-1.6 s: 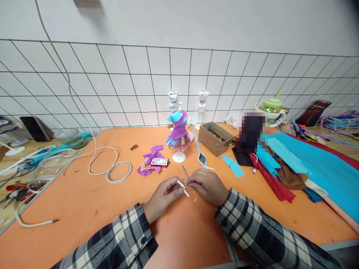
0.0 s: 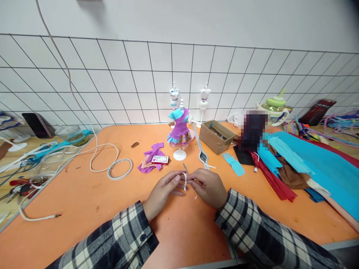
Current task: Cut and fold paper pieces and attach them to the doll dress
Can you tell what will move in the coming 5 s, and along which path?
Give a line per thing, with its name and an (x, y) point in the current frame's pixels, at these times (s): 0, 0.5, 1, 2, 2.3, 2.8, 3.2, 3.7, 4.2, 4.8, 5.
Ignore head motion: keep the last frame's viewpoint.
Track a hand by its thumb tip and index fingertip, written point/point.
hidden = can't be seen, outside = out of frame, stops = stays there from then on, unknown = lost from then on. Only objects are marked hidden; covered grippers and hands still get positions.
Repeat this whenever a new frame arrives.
small white thread spool: (185, 182) (184, 180) (183, 183) (179, 180) (170, 183) hidden hidden hidden hidden hidden hidden
left hand: (182, 177)/(185, 172) (186, 183)/(181, 189) (181, 186)/(178, 191) (179, 179)/(174, 189) (181, 178)/(173, 192) (206, 147)/(213, 145) (227, 129)/(226, 131) (225, 129)/(227, 126) (224, 130)/(224, 132) (202, 161)/(200, 169) (191, 200)/(192, 185)
right hand: (190, 180)/(187, 181) (193, 176)/(192, 178) (196, 173)/(191, 175) (206, 167)/(202, 169) (211, 167)/(205, 164) (198, 179)/(191, 173) (208, 173)/(203, 170) (206, 173)/(201, 168) (206, 172)/(201, 165) (211, 167)/(215, 167) (198, 182)/(200, 183)

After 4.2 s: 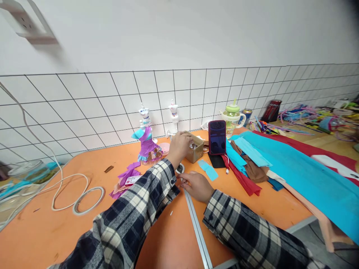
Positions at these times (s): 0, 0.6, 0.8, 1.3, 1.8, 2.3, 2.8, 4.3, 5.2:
thin white thread: hidden hidden (165, 200) (148, 208) (152, 208) (156, 209) (157, 212) hidden hidden
left hand: (192, 141)/(194, 143) (169, 177)/(170, 185) (162, 220)/(164, 203) (147, 210)/(147, 206) (149, 211)/(151, 211) (145, 211)/(150, 206) (154, 211)/(154, 218) (162, 232)/(164, 239) (155, 216)/(160, 217)
right hand: (181, 185)/(175, 179) (183, 180)/(187, 179) (169, 199)/(171, 200) (155, 208)/(158, 211) (158, 208)/(161, 209) (160, 206)/(163, 201) (160, 205)/(158, 203) (171, 188)/(170, 190) (186, 187)/(185, 188)

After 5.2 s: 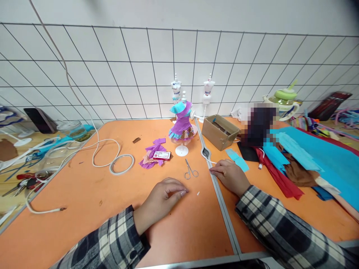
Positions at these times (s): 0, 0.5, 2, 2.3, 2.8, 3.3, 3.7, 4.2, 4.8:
left hand: (186, 191)/(189, 193) (187, 193)/(190, 194) (187, 185)/(189, 180) (186, 187)/(189, 182) (218, 203)/(213, 189) (218, 203)/(212, 188) (216, 204)/(209, 192) stops
right hand: (212, 171)/(210, 172) (216, 176)/(209, 166) (194, 181)/(192, 182) (219, 172)/(215, 174) (219, 176)/(215, 176) (220, 175)/(217, 174) (226, 169)/(222, 169) (223, 176)/(216, 177) (221, 178)/(212, 177)

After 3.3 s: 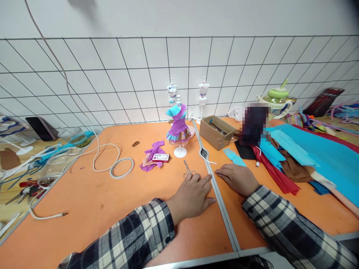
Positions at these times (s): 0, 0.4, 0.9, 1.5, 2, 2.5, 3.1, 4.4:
left hand: (217, 201)/(210, 188) (214, 203)/(208, 191) (215, 202)/(208, 191) (214, 203)/(209, 191) (212, 202)/(207, 192) (211, 202)/(206, 195) (209, 202)/(205, 196) (156, 161)/(159, 155)
right hand: (218, 174)/(216, 174) (224, 169)/(220, 169) (221, 176)/(214, 176) (219, 177)/(211, 177) (224, 171)/(217, 169) (225, 172)/(219, 175) (222, 173)/(214, 172) (171, 163)/(169, 160)

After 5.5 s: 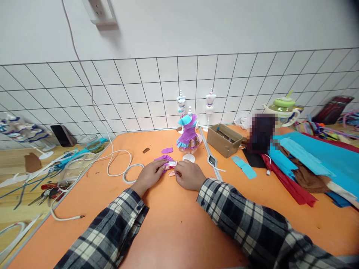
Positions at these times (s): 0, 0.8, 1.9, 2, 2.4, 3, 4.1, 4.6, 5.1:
brown paper piece: hidden (188, 185) (191, 184) (191, 188) (193, 193) (186, 183) (187, 194) (187, 189) (188, 188)
left hand: (165, 166)/(169, 162) (179, 188)/(185, 180) (186, 183)/(186, 190) (187, 183)/(187, 187) (191, 187)/(189, 187) (182, 177)/(181, 178) (183, 185)/(184, 179) (187, 202)/(188, 206) (187, 202)/(188, 205)
right hand: (178, 173)/(177, 174) (193, 182)/(191, 184) (194, 187)/(197, 185) (193, 189)/(195, 184) (193, 190)/(189, 179) (192, 191)/(191, 187) (193, 199)/(192, 202) (193, 200)/(191, 199) (193, 198)/(195, 202)

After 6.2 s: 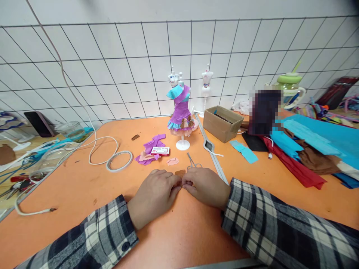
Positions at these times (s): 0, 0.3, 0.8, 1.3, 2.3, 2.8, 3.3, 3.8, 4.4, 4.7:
brown paper piece: (180, 174) (179, 175) (180, 176) (181, 178) (183, 181) (183, 182) (183, 184) (183, 185) (182, 185) (178, 181)
left hand: (179, 186)/(180, 188) (178, 186)/(179, 189) (179, 185)/(179, 189) (179, 185)/(180, 187) (180, 185)/(181, 187) (180, 185)/(181, 186) (180, 185)/(178, 187) (180, 185)/(180, 187) (178, 184)/(180, 187) (172, 180)/(174, 185)
right hand: (184, 185)/(186, 189) (185, 185)/(185, 187) (184, 185)/(187, 188) (186, 184)/(186, 187) (186, 182)/(186, 185) (186, 182)/(187, 186) (186, 183)/(187, 185) (186, 183)/(187, 184) (185, 184)/(185, 184) (181, 167)/(178, 166)

